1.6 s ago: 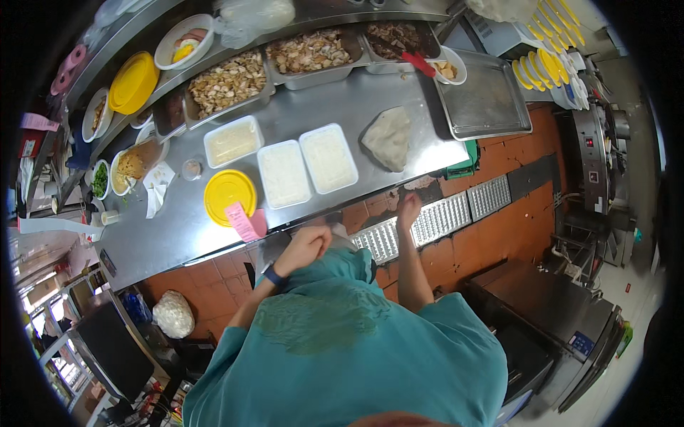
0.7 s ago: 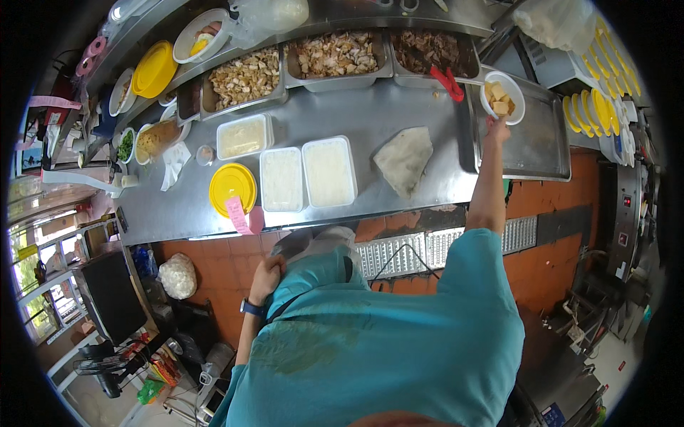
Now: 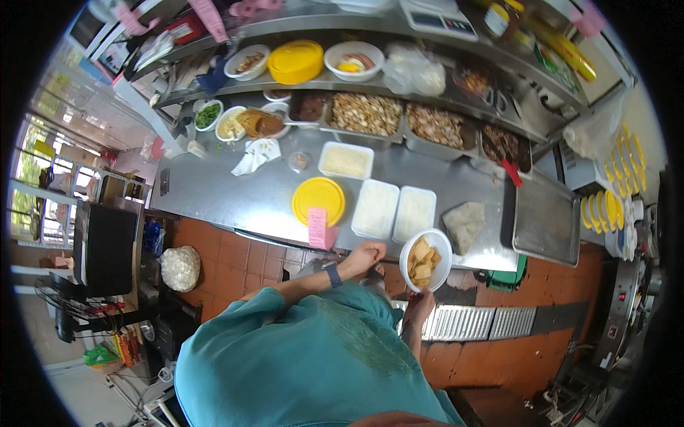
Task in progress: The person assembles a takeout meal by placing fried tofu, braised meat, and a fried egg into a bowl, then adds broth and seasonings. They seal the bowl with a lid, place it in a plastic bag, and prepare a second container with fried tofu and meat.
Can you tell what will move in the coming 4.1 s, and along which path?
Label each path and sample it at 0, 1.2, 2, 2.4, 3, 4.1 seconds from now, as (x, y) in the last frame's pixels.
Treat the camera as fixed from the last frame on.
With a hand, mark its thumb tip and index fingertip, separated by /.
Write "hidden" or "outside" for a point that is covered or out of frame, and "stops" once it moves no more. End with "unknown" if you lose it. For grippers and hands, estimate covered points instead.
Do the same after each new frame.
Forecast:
white plastic bowl with fried tofu: (425, 260) (344, 339) (334, 374) (294, 384) (295, 424) outside
left hand: (374, 256)/(375, 261) (319, 314)/(318, 312) (313, 335)/(314, 336) (322, 364)/(322, 369) (310, 417)/(315, 414) outside
right hand: (428, 287)/(422, 288) (348, 357)/(346, 356) (326, 382)/(327, 374) (280, 386)/(281, 380) outside outside

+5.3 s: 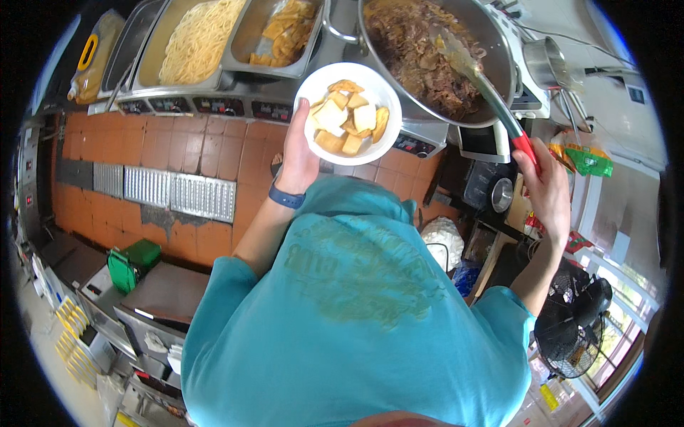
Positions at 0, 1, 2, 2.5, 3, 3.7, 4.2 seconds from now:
white plastic bowl with fried tofu: (347, 113) (345, 117) (340, 122) (342, 116) (337, 122) (326, 127) (197, 252)
red-handled metal tongs: (488, 93) (440, 144) (475, 99) (493, 111) (424, 134) (502, 109) (234, 169)
left hand: (303, 100)/(324, 95) (305, 107)/(322, 100) (300, 116)/(315, 107) (302, 108)/(317, 100) (295, 114)/(313, 105) (282, 132)/(299, 118) (183, 277)/(186, 251)
right hand: (515, 153)/(526, 157) (485, 185)/(499, 164) (492, 121)/(502, 116) (523, 168)/(525, 172) (462, 170)/(472, 163) (494, 150)/(508, 138) (272, 194)/(249, 182)

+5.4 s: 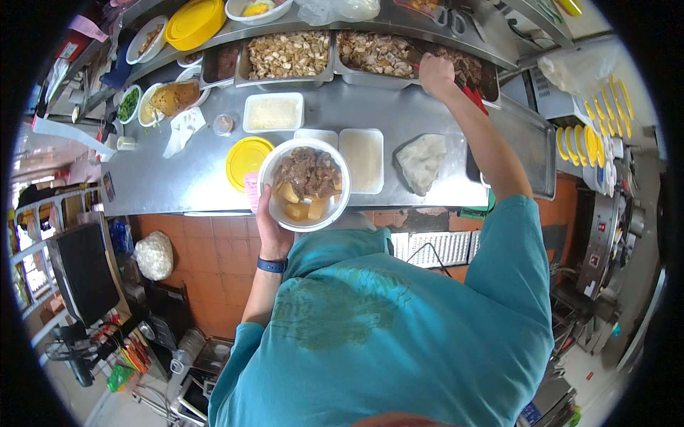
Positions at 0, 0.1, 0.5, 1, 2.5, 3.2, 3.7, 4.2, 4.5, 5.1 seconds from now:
white plastic bowl with fried tofu: (303, 185) (311, 182) (329, 159) (340, 110) (287, 133) (289, 121) (295, 108) (295, 112) (293, 124) (359, 166)
red-handled metal tongs: (415, 64) (414, 61) (428, 64) (431, 92) (311, 58) (326, 69) (306, 123) (324, 85) (400, 74) (395, 69)
left hand: (267, 187)/(278, 173) (274, 184)/(285, 171) (293, 156)/(307, 149) (306, 106)/(319, 102) (252, 142)/(268, 133) (257, 128)/(272, 118) (257, 116)/(276, 106) (256, 119)/(276, 109) (253, 132)/(274, 121) (314, 170)/(332, 157)
right hand: (427, 68)/(430, 60) (426, 64)/(429, 57) (448, 79)/(449, 72) (471, 127)/(471, 106) (321, 68)/(339, 65) (343, 87)/(353, 87) (347, 143)/(358, 137) (365, 117)/(378, 111) (409, 95)/(420, 99) (483, 99)/(495, 103)

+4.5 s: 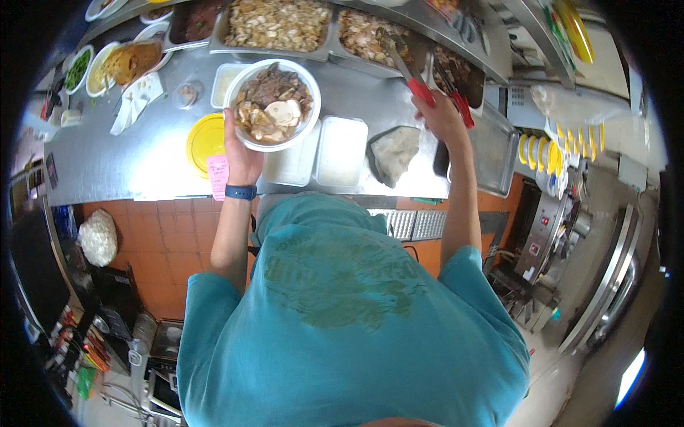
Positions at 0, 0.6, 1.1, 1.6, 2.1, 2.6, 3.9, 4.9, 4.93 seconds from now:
white plastic bowl with fried tofu: (273, 105) (344, 161) (400, 148) (418, 119) (426, 122) (427, 122) (429, 117) (353, 199) (340, 210)
red-handled metal tongs: (405, 72) (391, 60) stops
red-handled metal tongs: (454, 94) (464, 88) (468, 94) (485, 114) (488, 110) (483, 144) (486, 138) (459, 90) (464, 101)
left hand: (226, 110)/(249, 98) (302, 166)/(315, 148) (373, 141)/(380, 133) (399, 108)/(404, 105) (409, 107)/(413, 105) (409, 107)/(414, 106) (410, 101)/(417, 101) (322, 206)/(334, 183) (307, 225)/(317, 198)
right hand: (409, 94)/(414, 98) (467, 103)/(475, 107) (469, 104)/(473, 108) (489, 136)/(487, 143) (488, 126)/(485, 133) (495, 171)/(494, 170) (502, 163)/(500, 163) (458, 88)/(461, 79) (462, 90)/(467, 80)

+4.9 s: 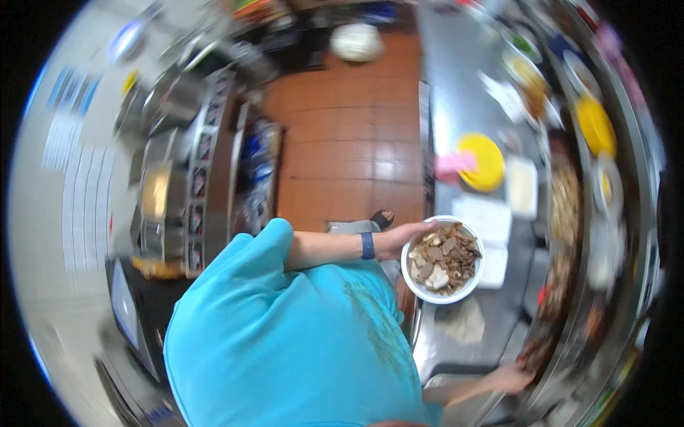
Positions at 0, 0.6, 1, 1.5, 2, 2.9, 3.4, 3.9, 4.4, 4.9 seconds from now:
white plastic bowl with fried tofu: (442, 259) (242, 119) (183, 124) (170, 119) (161, 118) (145, 122) (141, 132) stops
long metal ladle: hidden hidden hidden (144, 100) (140, 99) (142, 100) (129, 88) (128, 81) stops
left hand: (437, 227)/(449, 241) (219, 126)/(238, 117) (168, 144)/(176, 135) (161, 131)/(166, 131) (151, 129)/(157, 132) (137, 134)/(140, 134) (133, 144)/(137, 140) stops
right hand: (529, 358)/(535, 362) (281, 76)/(283, 73) (176, 67)/(177, 65) (142, 94)/(145, 88) (139, 85)/(141, 84) (144, 83)/(149, 76) (134, 61)/(138, 55) (134, 48)/(138, 43) (138, 49)/(135, 49) (142, 48)/(143, 48)

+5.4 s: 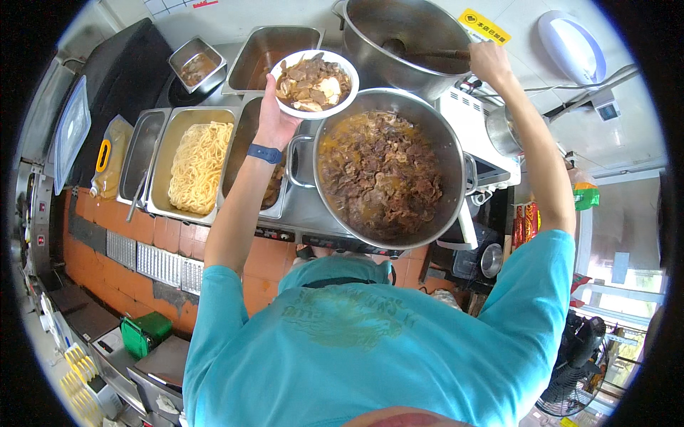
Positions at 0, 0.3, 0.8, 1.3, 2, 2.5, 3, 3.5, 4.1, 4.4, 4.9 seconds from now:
white plastic bowl with fried tofu: (313, 84) (312, 85) (336, 72) (331, 69) (313, 83) (231, 269) (247, 393) outside outside outside outside
long metal ladle: (433, 53) (438, 57) (493, 50) (462, 87) (494, 54) hidden hidden hidden hidden hidden hidden
left hand: (269, 75)/(295, 70) (267, 76)/(293, 72) (295, 58)/(320, 57) (286, 54)/(314, 53) (260, 82)/(289, 72) (205, 307)/(202, 274) (247, 419)/(238, 397) outside outside outside outside
right hand: (478, 57)/(480, 56) (480, 67)/(485, 61) (565, 103)/(568, 109) (555, 186)/(565, 164) (560, 107)/(562, 116) (444, 37)/(449, 30) (209, 193)/(199, 180) outside outside outside outside

